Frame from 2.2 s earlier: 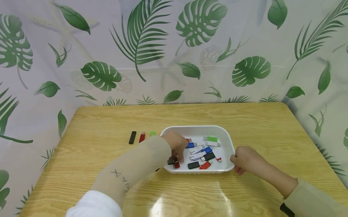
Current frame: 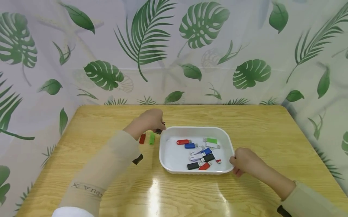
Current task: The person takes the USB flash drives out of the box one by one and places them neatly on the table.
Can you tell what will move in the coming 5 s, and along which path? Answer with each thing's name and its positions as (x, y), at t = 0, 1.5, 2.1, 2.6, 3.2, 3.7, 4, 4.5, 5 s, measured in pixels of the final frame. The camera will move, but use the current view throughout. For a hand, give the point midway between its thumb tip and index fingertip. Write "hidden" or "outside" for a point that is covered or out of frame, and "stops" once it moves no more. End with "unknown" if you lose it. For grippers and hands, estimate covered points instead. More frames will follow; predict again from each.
red and silver swivel USB drive: (160, 129) (121, 138) stops
left hand: (168, 129) (133, 134) (133, 134) (132, 131) (133, 133) (137, 127) (141, 130) (153, 128) (177, 132)

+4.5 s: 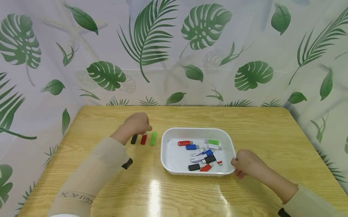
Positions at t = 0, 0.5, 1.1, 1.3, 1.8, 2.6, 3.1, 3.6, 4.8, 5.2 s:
white USB drive: (197, 152) (197, 152) (197, 152) (197, 152) (196, 155) hidden hidden hidden (185, 147) (183, 147)
left hand: (155, 129) (178, 133) (194, 146) (198, 148) (201, 149) (204, 147) (205, 146) (200, 144) (194, 141) (193, 141)

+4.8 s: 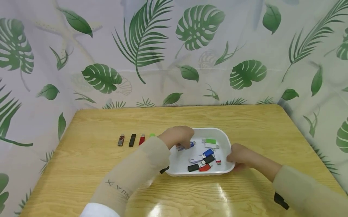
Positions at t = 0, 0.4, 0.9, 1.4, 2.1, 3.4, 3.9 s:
white USB drive: (184, 146) (181, 146) (179, 145) (180, 145) (170, 135) (117, 139) (112, 139)
left hand: (192, 141) (191, 141) (186, 141) (186, 140) (174, 137) (128, 133) (123, 134)

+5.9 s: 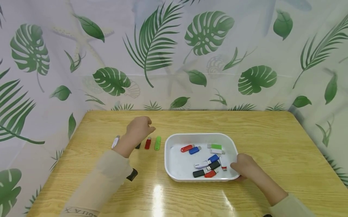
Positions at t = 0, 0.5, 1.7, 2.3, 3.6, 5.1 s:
white USB drive: (202, 165) (202, 165) (202, 165) (203, 164) (194, 147) (155, 162)
left hand: (160, 125) (180, 135) (203, 154) (205, 159) (196, 143) (162, 157)

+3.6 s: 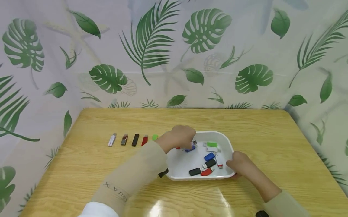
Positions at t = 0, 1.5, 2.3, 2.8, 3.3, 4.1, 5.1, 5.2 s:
white USB drive: (190, 145) (151, 160) stops
left hand: (193, 142) (159, 155) (159, 159) (160, 156) (159, 143) (184, 141) (192, 144) (192, 145)

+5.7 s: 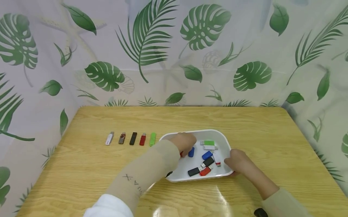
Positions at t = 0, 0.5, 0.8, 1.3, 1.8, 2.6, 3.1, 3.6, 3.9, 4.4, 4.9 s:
red rounded USB drive: (182, 154) (179, 151) (179, 149) (177, 147) (168, 141) (144, 152) (136, 162) (138, 163) stops
left hand: (191, 149) (190, 144) (189, 144) (188, 141) (177, 136) (153, 144) (147, 151) (147, 151) (147, 151) (149, 149) (153, 144)

